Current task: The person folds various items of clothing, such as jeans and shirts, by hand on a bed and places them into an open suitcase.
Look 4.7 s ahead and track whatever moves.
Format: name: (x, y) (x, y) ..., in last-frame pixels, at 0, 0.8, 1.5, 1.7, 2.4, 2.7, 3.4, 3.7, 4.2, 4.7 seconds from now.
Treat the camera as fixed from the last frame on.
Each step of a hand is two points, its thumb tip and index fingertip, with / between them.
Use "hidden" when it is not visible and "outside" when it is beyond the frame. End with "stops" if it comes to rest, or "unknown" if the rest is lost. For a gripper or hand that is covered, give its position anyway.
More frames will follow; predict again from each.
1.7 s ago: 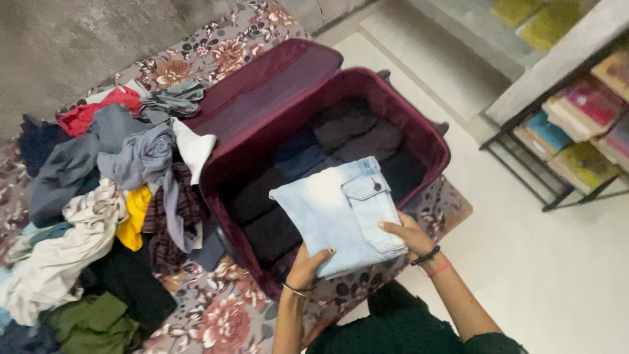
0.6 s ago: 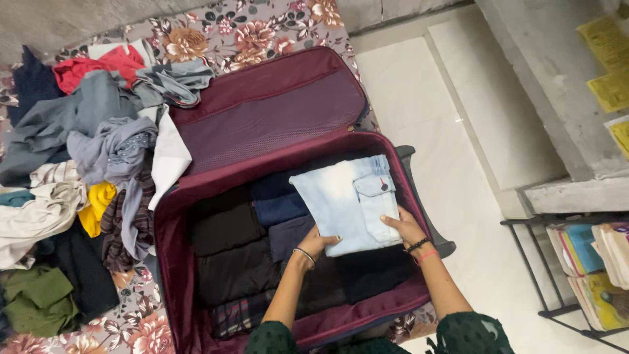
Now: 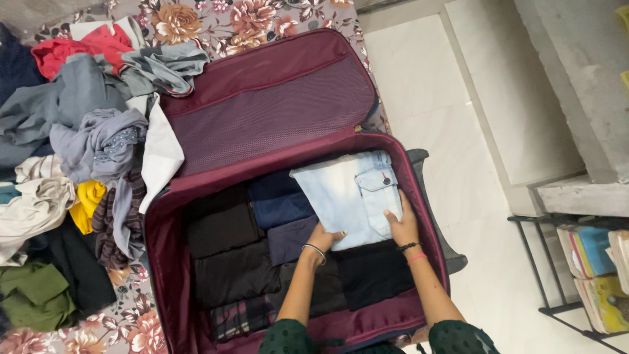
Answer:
folded light blue jeans: (351, 200) (353, 194) (353, 209) (348, 205) (374, 186) stops
left hand: (345, 234)/(338, 218) (360, 210)/(344, 183) (355, 207)/(330, 180) (357, 231)/(346, 202) (339, 311)/(326, 279) (307, 349)/(286, 317) outside outside outside (78, 346)/(67, 311)
right hand: (387, 212)/(400, 190) (362, 195)/(369, 172) (359, 195)/(361, 173) (360, 211)/(363, 186) (337, 302)/(333, 276) (296, 342)/(291, 313) outside outside outside (85, 336)/(77, 307)

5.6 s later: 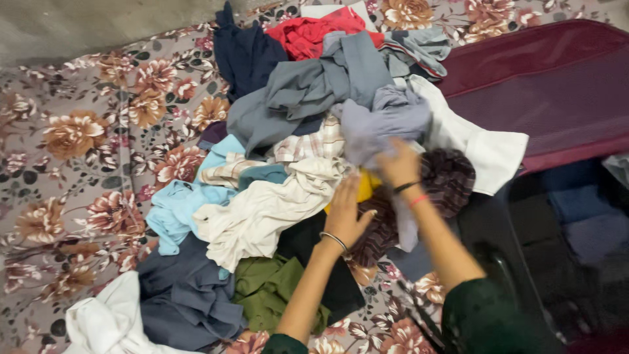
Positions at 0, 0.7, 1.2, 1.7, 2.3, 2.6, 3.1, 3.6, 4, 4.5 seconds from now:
lavender shirt: (385, 123) (325, 141) (296, 171) stops
pale grey jeans: hidden (405, 126) (391, 172) (370, 270) (334, 350) outside outside (354, 317) (342, 335) outside
left hand: (370, 213)/(355, 178) (295, 166)/(269, 153) (374, 205)/(357, 187) (337, 253)/(338, 229) outside outside outside/(277, 338) outside (292, 352)/(290, 344) outside
right hand: (379, 155)/(391, 137) (391, 164)/(411, 142) (377, 200)/(390, 179) (363, 314)/(359, 283) (372, 292)/(370, 280) outside outside outside outside outside

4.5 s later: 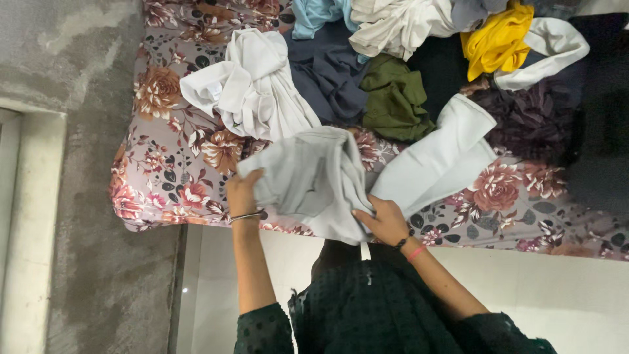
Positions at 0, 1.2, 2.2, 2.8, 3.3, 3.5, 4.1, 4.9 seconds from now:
pale grey jeans: (354, 187) (343, 189) (358, 185) (361, 191) (381, 173) (377, 173) (382, 170) (360, 171)
left hand: (260, 173)/(260, 174) (327, 204)/(320, 186) (363, 218)/(371, 212) (363, 222)/(365, 211) (416, 193)/(415, 168) (380, 204)/(371, 186) (255, 196)/(244, 189) (254, 177)/(246, 172)
right hand: (354, 211)/(364, 203) (398, 206)/(389, 195) (436, 185)/(426, 173) (466, 170)/(471, 168) (538, 199)/(545, 177) (481, 196)/(482, 176) (344, 216)/(337, 202) (322, 186)/(320, 173)

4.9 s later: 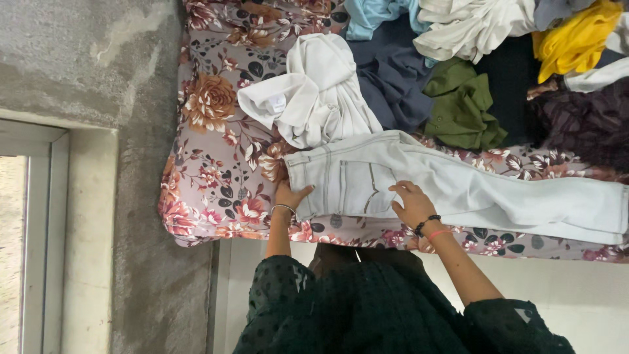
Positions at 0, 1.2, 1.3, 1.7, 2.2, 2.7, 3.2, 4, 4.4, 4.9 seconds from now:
pale grey jeans: (437, 189) (380, 184) (379, 183) (377, 190) (391, 190) (382, 193) (399, 190) (406, 189) (406, 191) (395, 187)
left hand: (313, 190)/(300, 182) (325, 216)/(327, 202) (323, 229)/(327, 206) (325, 168)/(330, 156) (351, 193)/(364, 180) (394, 227)/(399, 217) (401, 225)/(405, 215) (405, 227)/(411, 219) (406, 229)/(411, 221) (417, 229)/(420, 217)
right hand: (394, 204)/(391, 189) (400, 236)/(394, 220) (406, 236)/(401, 222) (411, 237)/(411, 225) (437, 231)/(449, 218) (511, 214)/(503, 216) (543, 231)/(542, 231) (552, 215)/(556, 216) (559, 214)/(563, 216) (556, 208)/(564, 210)

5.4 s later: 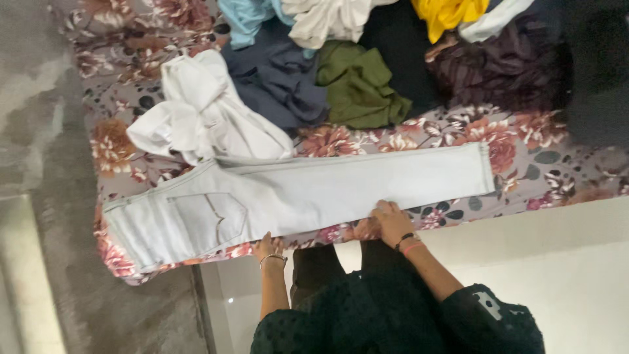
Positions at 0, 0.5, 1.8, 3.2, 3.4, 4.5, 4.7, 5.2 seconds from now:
pale grey jeans: (300, 197) (310, 195) (278, 196) (262, 203) (264, 203) (270, 202) (274, 205) (283, 204)
left hand: (268, 232)/(264, 235) (198, 240)/(193, 238) (149, 239)/(156, 243) (201, 193)/(208, 179) (202, 179)/(203, 173) (281, 233)/(284, 215) (300, 234)/(305, 214) (348, 234)/(352, 214)
right hand: (380, 229)/(373, 214) (292, 243)/(283, 233) (232, 163)/(233, 155) (273, 239)/(271, 218) (277, 241)/(276, 220) (374, 223)/(381, 198) (405, 215)/(415, 194) (445, 197)/(458, 180)

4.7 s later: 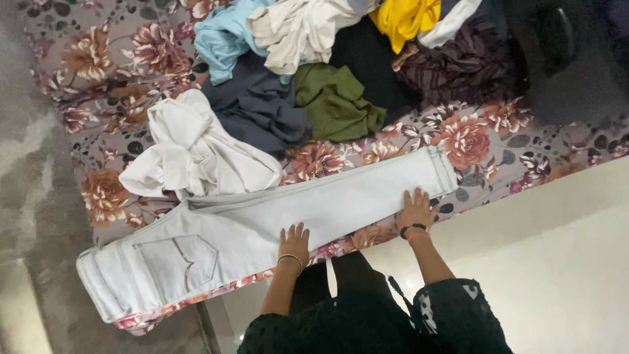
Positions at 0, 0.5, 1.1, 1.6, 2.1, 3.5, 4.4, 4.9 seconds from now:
pale grey jeans: (273, 226) (282, 223) (287, 221) (287, 224) (281, 226) (303, 221) (278, 228) (267, 243)
left hand: (305, 250)/(306, 229) (352, 240)/(351, 221) (355, 239)/(355, 220) (356, 238)/(354, 220) (354, 234)/(351, 217) (382, 231)/(377, 212) (375, 226)/(366, 208) (375, 197)/(364, 190)
right hand: (401, 212)/(407, 191) (435, 188)/(444, 171) (443, 180)/(446, 177) (440, 194)/(448, 180) (438, 191)/(446, 179) (445, 178)/(449, 178) (424, 184)/(432, 177) (363, 212)/(370, 205)

